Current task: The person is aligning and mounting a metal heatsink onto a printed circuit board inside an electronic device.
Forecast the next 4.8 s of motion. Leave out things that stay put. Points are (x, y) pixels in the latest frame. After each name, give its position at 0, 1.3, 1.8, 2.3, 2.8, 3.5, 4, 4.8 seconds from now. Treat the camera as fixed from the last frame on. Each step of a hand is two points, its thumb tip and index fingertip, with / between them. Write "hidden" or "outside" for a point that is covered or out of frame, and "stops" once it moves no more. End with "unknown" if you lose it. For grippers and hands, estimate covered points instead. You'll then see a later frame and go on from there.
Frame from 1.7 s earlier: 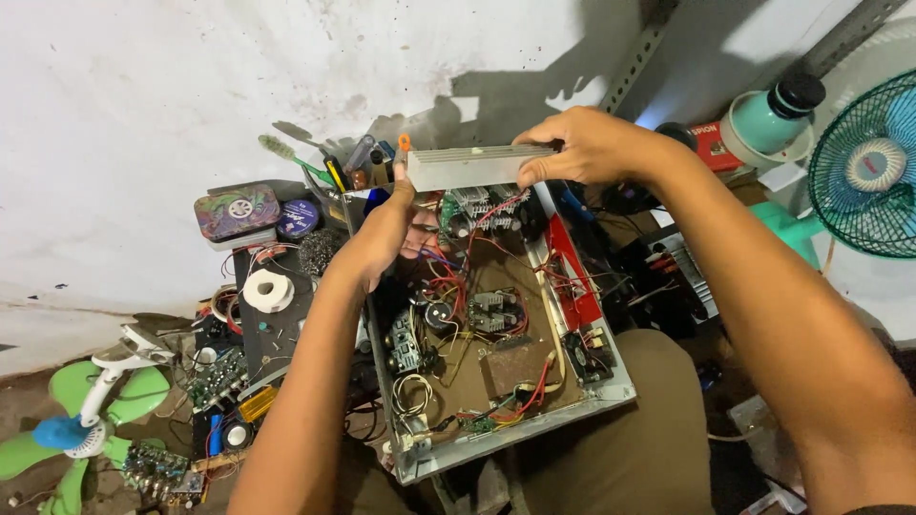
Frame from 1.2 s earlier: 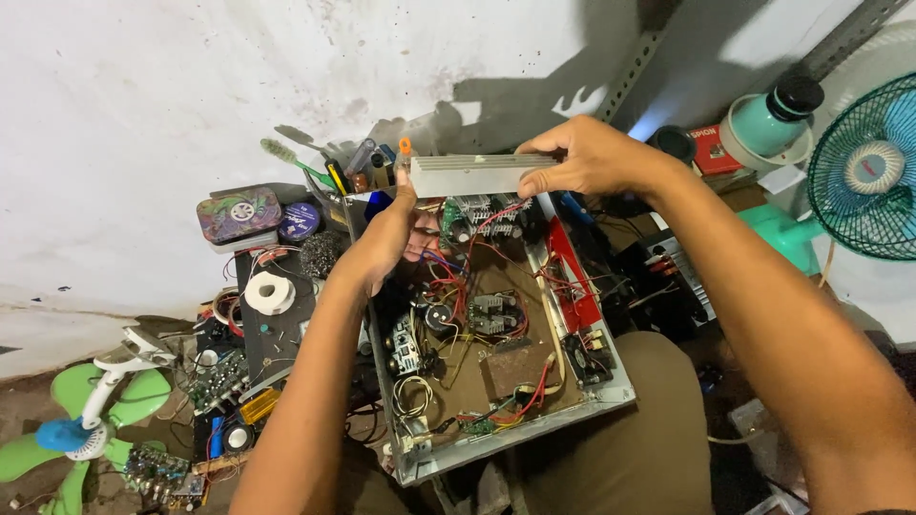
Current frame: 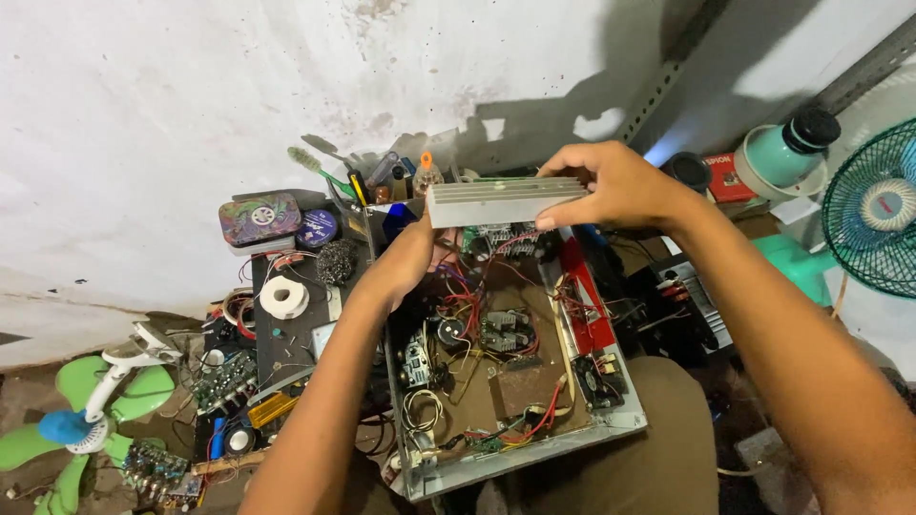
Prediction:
finned metal heatsink with circuit board: (504, 212) (482, 211) stops
left hand: (464, 197)/(460, 256) (476, 226)/(459, 239) (467, 226)/(459, 251) (467, 226)/(458, 236) (470, 227)/(458, 242) (475, 226)/(454, 266) stops
right hand: (541, 229)/(538, 180) (511, 207)/(512, 180) (570, 146)/(539, 170) (558, 226)/(550, 213) (550, 216)/(546, 216) (553, 219)/(548, 218) (547, 222)/(543, 223) (557, 247)/(547, 244)

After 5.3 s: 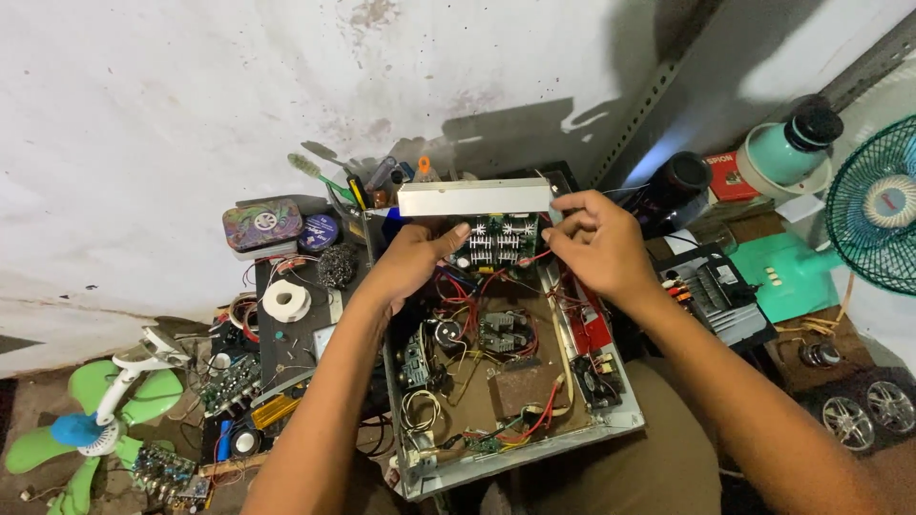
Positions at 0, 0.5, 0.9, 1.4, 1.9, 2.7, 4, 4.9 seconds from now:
left hand: (472, 228)/(453, 266) (470, 230)/(453, 265) (473, 228)/(463, 257) (472, 227)/(463, 258) (470, 228)/(461, 240) (473, 227)/(457, 234) (469, 205)/(467, 211) (468, 235)/(459, 237)
right hand: (549, 236)/(554, 209) (558, 226)/(549, 211) (560, 223)/(546, 207) (558, 225)/(546, 207) (550, 220)/(546, 213) (557, 229)/(541, 192) (552, 217)/(534, 208) (551, 245)/(543, 232)

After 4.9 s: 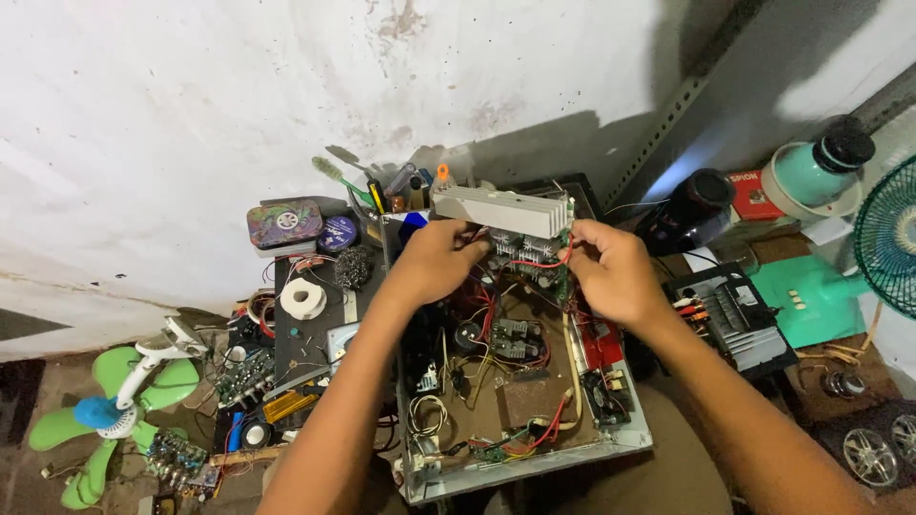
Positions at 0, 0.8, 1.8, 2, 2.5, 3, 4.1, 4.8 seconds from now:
finned metal heatsink with circuit board: (504, 222) (501, 233) (512, 233) (514, 233) (518, 236) (514, 238) (516, 229) (509, 222)
left hand: (484, 246)/(474, 247) (475, 208)/(469, 240) (496, 271)/(486, 248) (509, 282)/(501, 249) (482, 276)/(487, 258) (471, 211)/(466, 236) (499, 218)/(477, 242) (490, 226)/(480, 252)
right hand: (567, 258)/(559, 245) (559, 274)/(546, 252) (571, 258)/(580, 240) (567, 258)/(575, 236) (571, 262)/(576, 238) (578, 269)/(577, 240) (544, 254)/(534, 205) (546, 239)/(531, 199)

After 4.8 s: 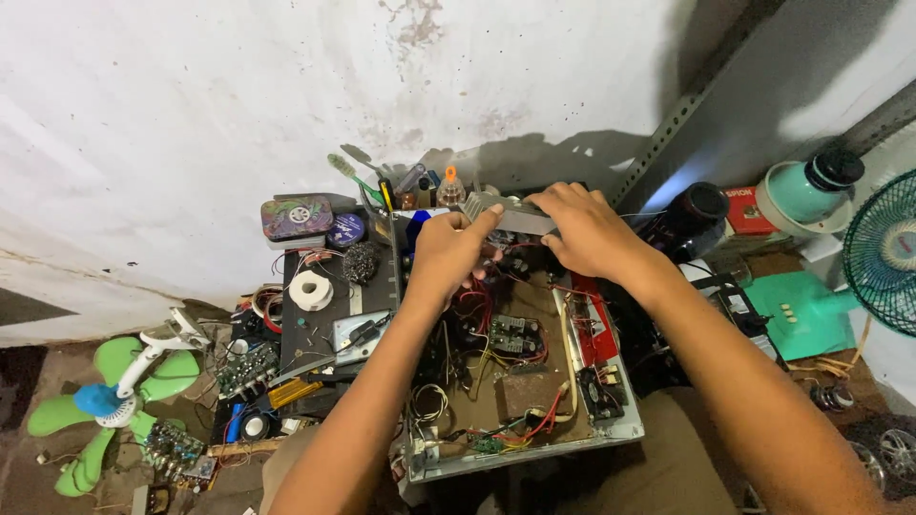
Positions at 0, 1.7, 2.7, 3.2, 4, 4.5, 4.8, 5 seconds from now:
finned metal heatsink with circuit board: (511, 220) (464, 247) stops
black test probe: hidden (310, 385) (237, 408) (353, 285) (461, 204) (402, 339) (384, 330) (366, 324)
left hand: (494, 222)/(484, 246) (287, 378)/(299, 376) (311, 350)/(311, 331) (273, 319)/(297, 302) (297, 360)/(299, 362) (306, 382)/(304, 390) (303, 348)/(309, 357) (298, 340)/(307, 348)
right hand: (546, 239)/(532, 201) (719, 250)/(713, 262) (448, 310)/(440, 287) (353, 316)/(341, 301) (453, 232)/(436, 203) (410, 360)/(406, 352) (394, 363)/(392, 349) (377, 360)/(379, 352)

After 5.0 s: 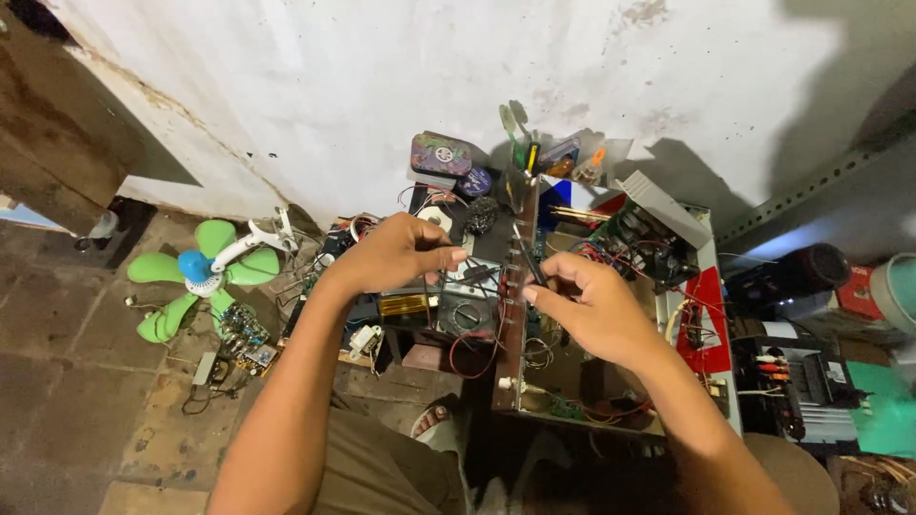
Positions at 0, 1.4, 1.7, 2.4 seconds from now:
black test probe: (530, 260) (577, 278) (591, 267) (592, 276)
left hand: (459, 254)/(456, 266) (474, 270)/(477, 244) (474, 426)/(487, 425) (466, 382)/(475, 388)
right hand: (531, 295)/(530, 289) (559, 300)/(543, 292) (575, 282)/(560, 272) (583, 287)/(566, 274)

